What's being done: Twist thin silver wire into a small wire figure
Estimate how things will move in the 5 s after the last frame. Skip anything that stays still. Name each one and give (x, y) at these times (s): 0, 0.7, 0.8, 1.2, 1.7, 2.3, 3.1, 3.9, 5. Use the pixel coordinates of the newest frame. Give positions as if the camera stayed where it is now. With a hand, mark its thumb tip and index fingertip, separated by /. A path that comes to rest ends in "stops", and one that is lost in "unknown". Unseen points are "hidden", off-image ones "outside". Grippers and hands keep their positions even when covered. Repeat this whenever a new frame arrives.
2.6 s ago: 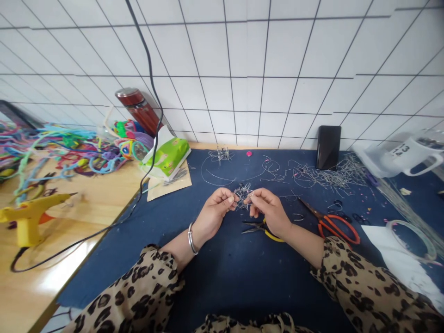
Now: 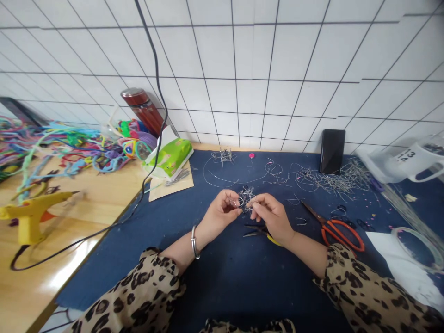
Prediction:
left hand: (243, 211)/(239, 199) (240, 206)/(234, 188) (239, 205)/(234, 188) (237, 203)/(233, 191) (237, 204)/(236, 199) (236, 204)/(238, 203) (237, 206)/(239, 205) (238, 202)/(242, 203) (237, 205)/(236, 209)

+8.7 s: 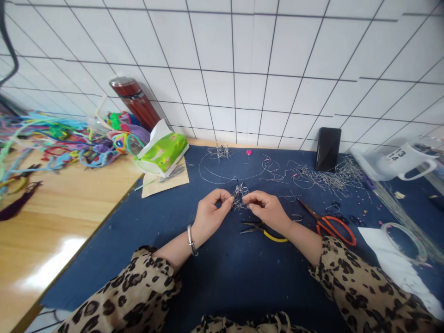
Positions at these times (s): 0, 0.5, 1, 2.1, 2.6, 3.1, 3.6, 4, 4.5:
right hand: (252, 206)/(244, 201) (247, 212)/(245, 203) (250, 205)/(251, 196) (243, 213)/(246, 207) (247, 206)/(251, 207) (249, 202)/(253, 201) (252, 201)/(248, 202) (251, 200)/(253, 201) (249, 205)/(248, 201)

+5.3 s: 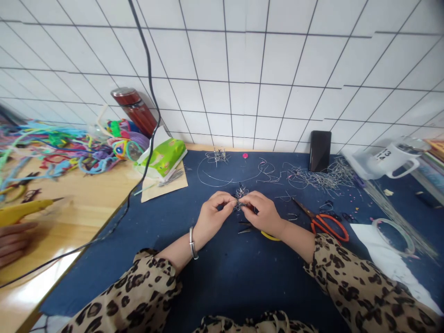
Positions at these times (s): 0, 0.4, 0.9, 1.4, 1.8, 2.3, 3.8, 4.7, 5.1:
right hand: (246, 207)/(240, 203) (246, 207)/(242, 205) (246, 207)/(243, 202) (246, 208)/(243, 201) (245, 209)/(240, 203) (245, 209)/(238, 205) (332, 197)/(328, 199) (350, 215)/(341, 213) (316, 201)/(311, 199)

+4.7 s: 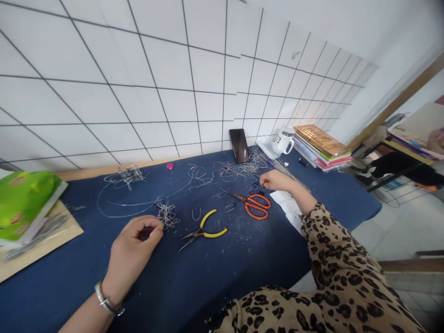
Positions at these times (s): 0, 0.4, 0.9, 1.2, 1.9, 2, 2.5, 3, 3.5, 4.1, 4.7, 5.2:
small silver wire figure: (166, 215) (165, 214) (165, 215) (166, 214) (165, 215) (165, 215) (156, 211) (152, 211) (157, 214) stops
left hand: (162, 226)/(161, 224) (161, 226)/(161, 226) (160, 225)/(161, 225) (161, 226)/(161, 225) (160, 226)/(162, 225) (159, 226)/(162, 226) (150, 224)/(154, 224) (151, 222)/(155, 221) (153, 224)/(157, 224) stops
right hand: (266, 186)/(262, 187) (242, 185)/(239, 184) (244, 186)/(241, 187) (253, 190)/(249, 189) (241, 188)/(237, 189) (230, 191)/(224, 192) (177, 207)/(170, 206) (159, 206)/(150, 211) (165, 214)/(159, 216) (166, 212)/(158, 217) (166, 213)/(151, 206) (165, 213)/(153, 208)

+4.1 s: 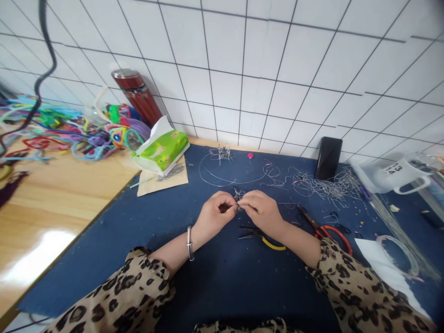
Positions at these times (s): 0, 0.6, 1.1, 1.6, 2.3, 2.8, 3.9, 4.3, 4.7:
right hand: (245, 203)/(238, 205) (244, 204)/(236, 192) (244, 204)/(236, 194) (246, 205)/(238, 202) (246, 204)/(240, 205) (249, 202)/(241, 201) (252, 204)/(247, 204) stops

